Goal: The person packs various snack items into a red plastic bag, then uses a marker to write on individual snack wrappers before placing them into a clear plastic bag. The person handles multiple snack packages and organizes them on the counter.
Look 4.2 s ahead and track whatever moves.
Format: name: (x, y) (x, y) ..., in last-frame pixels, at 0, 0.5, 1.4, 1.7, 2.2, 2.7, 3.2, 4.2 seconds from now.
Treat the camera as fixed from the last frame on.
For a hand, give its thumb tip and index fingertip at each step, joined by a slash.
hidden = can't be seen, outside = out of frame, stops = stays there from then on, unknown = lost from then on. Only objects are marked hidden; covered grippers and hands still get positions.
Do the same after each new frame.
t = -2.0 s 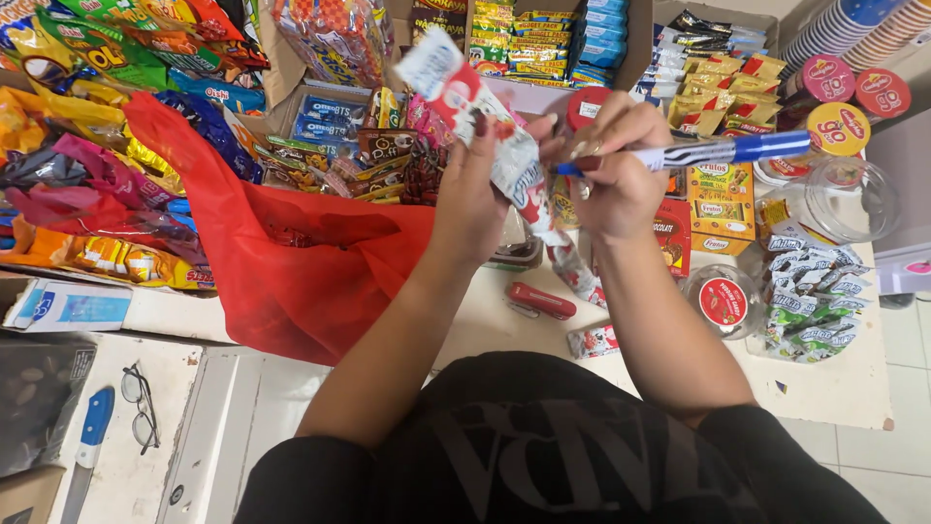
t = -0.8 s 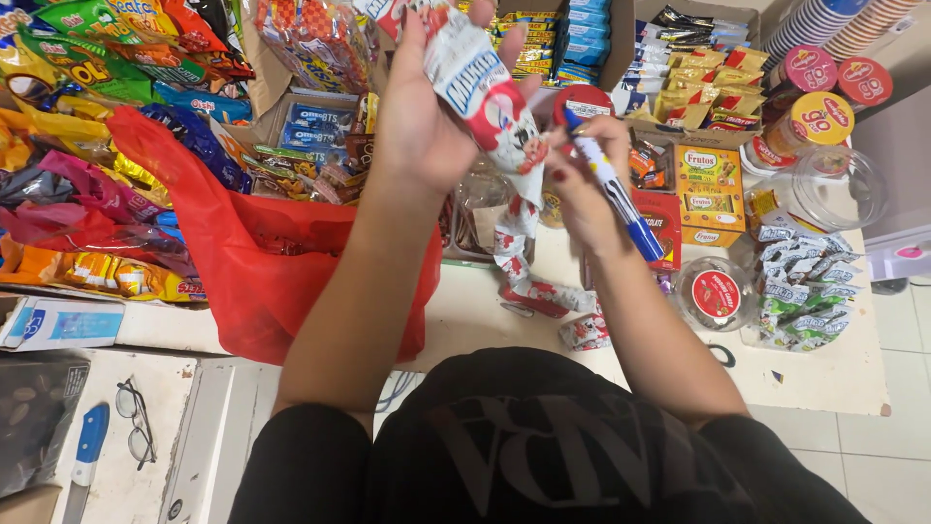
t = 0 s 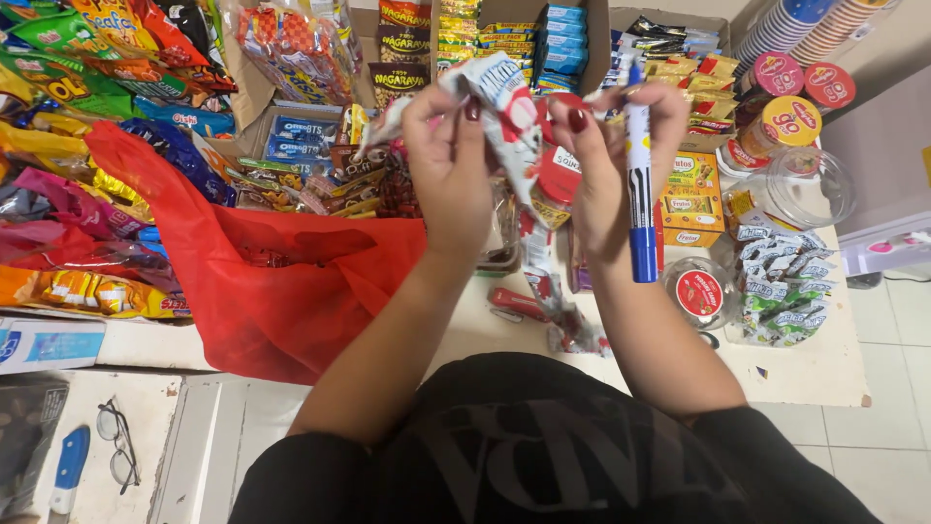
red and white Milkita candy strip: (512, 131) (551, 157) (542, 148) (527, 149) (540, 157) (541, 147) (547, 162) (562, 167)
blue and white marker: (639, 172) (706, 130) (721, 120) (650, 167) (649, 134) (673, 153) (712, 147) (700, 170)
blue marker cap: (643, 255) (771, 192) (814, 133) (690, 221) (671, 211) (754, 171) (783, 182) (776, 204)
left hand: (472, 110)/(459, 108) (549, 144)/(557, 52) (554, 155)/(513, 28) (516, 96)/outside (547, 177)/(502, 70) (553, 189)/(520, 82) (554, 175)/(509, 65) (569, 192)/(560, 90)
right hand: (580, 128)/(629, 106) (721, 82)/(659, 54) (640, 85)/(655, 76) (614, 110)/(621, 107) (598, 90)/(630, 68) (598, 123)/(607, 117) (676, 109)/(665, 96) (616, 121)/(626, 118)

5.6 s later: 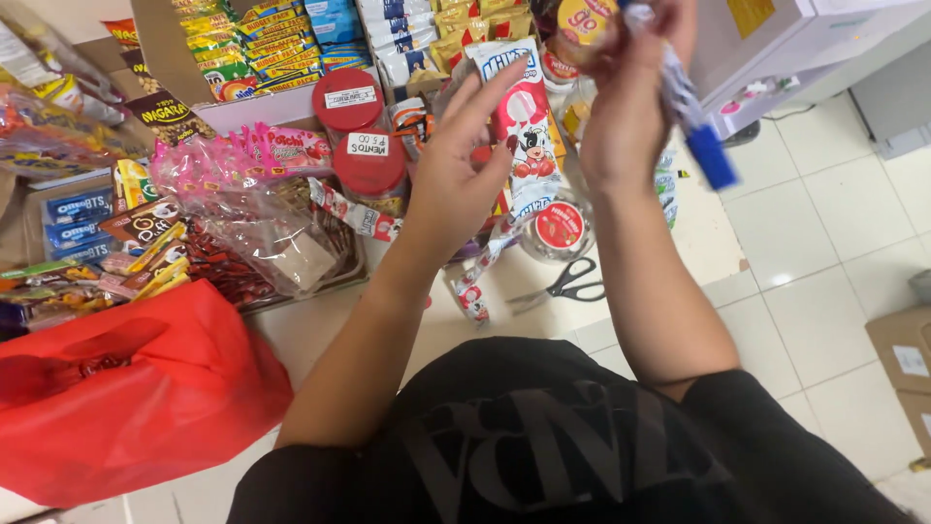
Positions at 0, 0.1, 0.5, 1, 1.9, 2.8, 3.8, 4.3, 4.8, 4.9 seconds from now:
red and white Milkita candy strip: (527, 153) (545, 133) (581, 95) (580, 91) (525, 91) (487, 108) (378, 150) (402, 150) (507, 102) (524, 104)
blue and white marker: (679, 96) (711, 85) (723, 83) (771, 80) (687, 129) (591, 128) (519, 153) (575, 140) (604, 92) (612, 69)
blue marker cap: (711, 157) (782, 136) (818, 88) (870, 69) (777, 130) (630, 186) (588, 166) (648, 153) (595, 172) (611, 133)
left hand: (505, 149)/(511, 59) (537, 145)/(534, 52) (589, 138)/(574, 37) (579, 117)/outside (534, 113)/(451, 19) (435, 57)/(382, 11) (411, 177)/(366, 83) (426, 157)/(372, 56) (520, 131)/(470, 17) (536, 148)/(516, 45)
right hand: (651, 19)/outside (711, 23)/(653, 6) (631, 71)/(645, 63) (696, 70)/(706, 73) (606, 119)/(616, 110) (534, 137)/(567, 95) (448, 140)/(460, 135) (515, 128)/(515, 121) (538, 68)/(591, 49) (564, 28)/(599, 10)

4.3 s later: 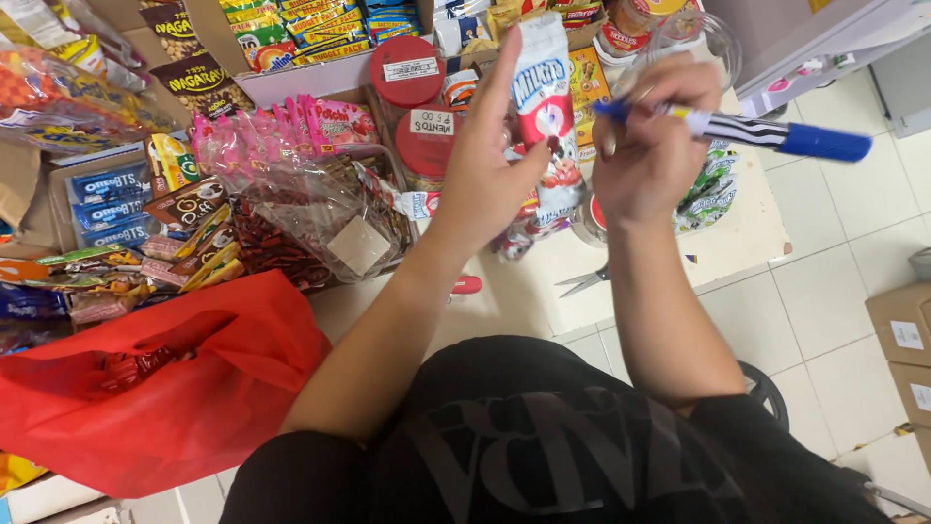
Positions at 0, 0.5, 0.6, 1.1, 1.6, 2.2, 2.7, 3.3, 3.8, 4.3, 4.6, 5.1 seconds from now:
red and white Milkita candy strip: (550, 138) (616, 97) (620, 101) (628, 65) (611, 69) (592, 52) (624, 80) (649, 72) (577, 102) (497, 146) stops
blue and white marker: (730, 128) (746, 77) (756, 52) (839, 34) (866, 32) (862, 53) (918, 110) (889, 116) (852, 79) (686, 95) (768, 48) (677, 151)
blue marker cap: (826, 144) (707, 164) (724, 124) (914, 37) outside (903, 60) outside outside (889, 122) (637, 142) (617, 175) (589, 194)
left hand: (546, 144)/(513, 34) (656, 117)/outside (657, 135)/(658, 24) (698, 115)/outside (696, 94)/outside (682, 73)/outside (671, 47)/(598, 1) (703, 36)/outside (605, 80)/(528, 48) (633, 135)/(633, 151) (655, 181)/(638, 184) (621, 211)/(600, 204)
right hand: (658, 115)/(655, 107) (672, 50)/(737, 30) (709, 7)/outside (745, 33)/(761, 21) (770, 43)/(784, 36) (810, 46)/(810, 49) (819, 96)/(819, 92) (795, 91)/(803, 90) (850, 46)/(805, 41) (665, 83)/(694, 75) (741, 31)/(736, 26) (656, 145)/(653, 154)

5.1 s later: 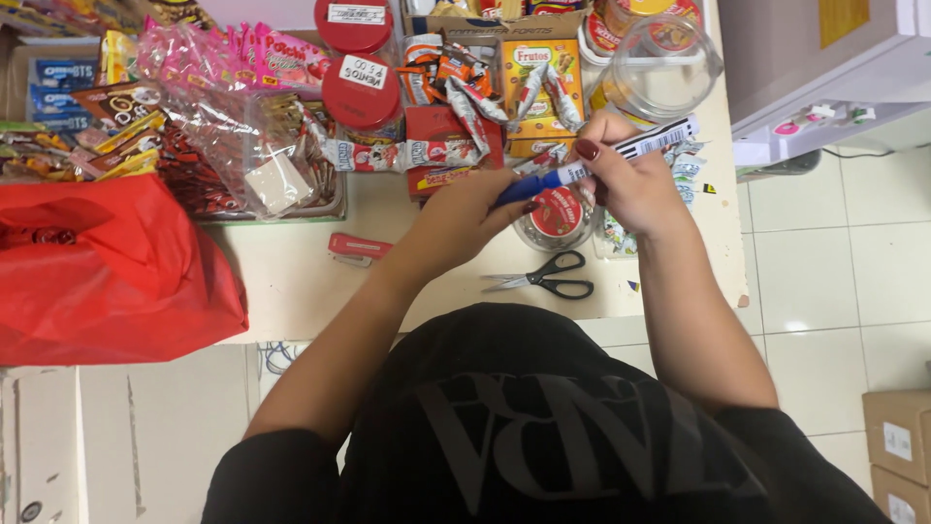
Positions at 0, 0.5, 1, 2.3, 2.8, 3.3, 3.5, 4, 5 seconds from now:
red and white Milkita candy strip: (468, 124) (468, 124) (464, 153) (463, 190) (471, 179) (497, 142) (503, 132) (504, 182) (475, 173)
blue and white marker: (604, 160) (469, 240) (451, 247) stops
blue marker cap: (524, 188) (464, 261) stops
left hand: (530, 209)/(518, 197) (397, 245)/(399, 220) (340, 161)/(342, 157) (419, 203)/(429, 194) (420, 196)/(422, 192) (434, 160)/(429, 125) (432, 181)/(439, 142) (449, 251)/(445, 228) (445, 232)/(442, 221)
right hand: (586, 148)/(585, 158) (439, 246)/(452, 235) (409, 220)/(417, 207) (437, 181)/(442, 177) (460, 203)/(471, 189) (453, 135)/(450, 130) (424, 120)/(417, 114) (498, 200)/(482, 194) (445, 218)/(445, 214)

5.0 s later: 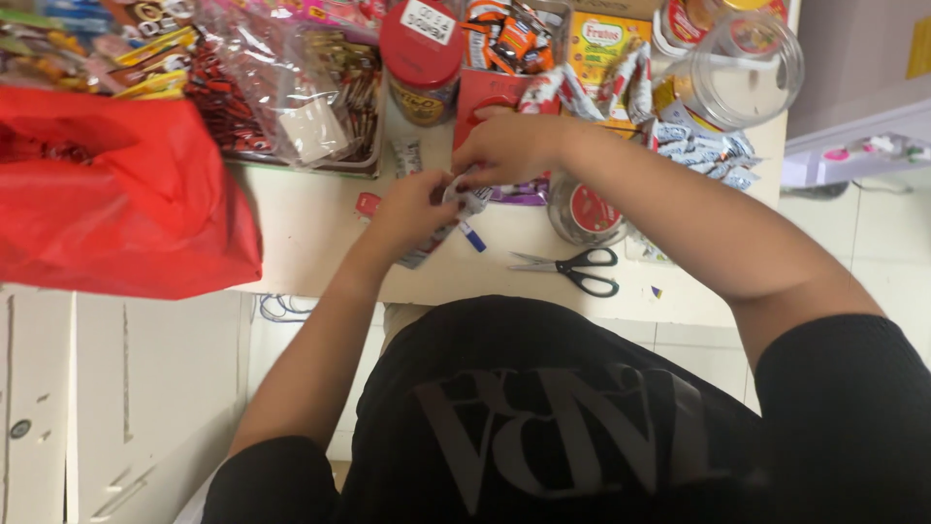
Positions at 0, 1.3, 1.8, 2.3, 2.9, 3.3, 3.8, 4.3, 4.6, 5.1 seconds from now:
red and white Milkita candy strip: (502, 146) (408, 143) (425, 152) (561, 50) (437, 101) (437, 93) (438, 97) (443, 101) (491, 96) (430, 92)
single Milkita candy packet: hidden hidden hidden (331, 155) (308, 133) stops
single Milkita candy packet: hidden hidden hidden (417, 70) (395, 99) stops
single Milkita candy packet: hidden hidden hidden hidden hidden hidden hidden hidden (379, 130) (394, 189)
left hand: (461, 205)/(459, 192) (380, 139)/(384, 151) (400, 165)/(407, 158) (403, 146)/(408, 130) (375, 121)/(388, 95) (389, 115)/(401, 104) (416, 102)/(423, 115) (424, 125)/(430, 125) (416, 123)/(424, 105) (368, 98)/(389, 80)
right hand: (464, 190)/(464, 185) (396, 138)/(403, 137) (420, 168)/(426, 163) (466, 115)/(463, 113) (468, 100)/(451, 103) (431, 108)/(428, 107) (437, 92)/(439, 94) (453, 123)/(448, 119) (483, 88)/(478, 82) (468, 102)/(453, 108)

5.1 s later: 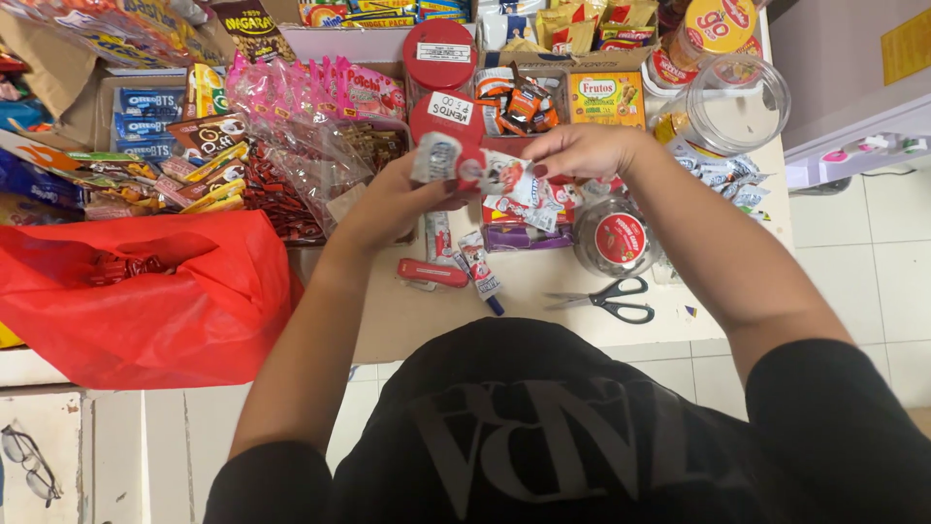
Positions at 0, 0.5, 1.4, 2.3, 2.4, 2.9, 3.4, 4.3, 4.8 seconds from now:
red and white Milkita candy strip: (512, 175) (532, 181) (533, 185) (606, 194) (598, 192) (557, 183) (555, 203) stops
single Milkita candy packet: hidden hidden hidden (421, 200) (458, 191) (506, 237) stops
left hand: (457, 186)/(468, 165) (493, 166)/(496, 170) (505, 181)/(505, 185) (461, 191)/(457, 185) (482, 205)/(488, 174) (472, 160)/(478, 141) (523, 188)/(525, 183) (524, 197)/(514, 196) (516, 215)/(516, 208)
right hand: (531, 173)/(514, 178) (526, 176)/(520, 176) (531, 177)/(528, 173) (567, 163)/(560, 158) (550, 158)/(546, 152) (557, 176)/(541, 176) (550, 192)/(549, 194) (551, 212)/(541, 208) (551, 210)/(563, 202)

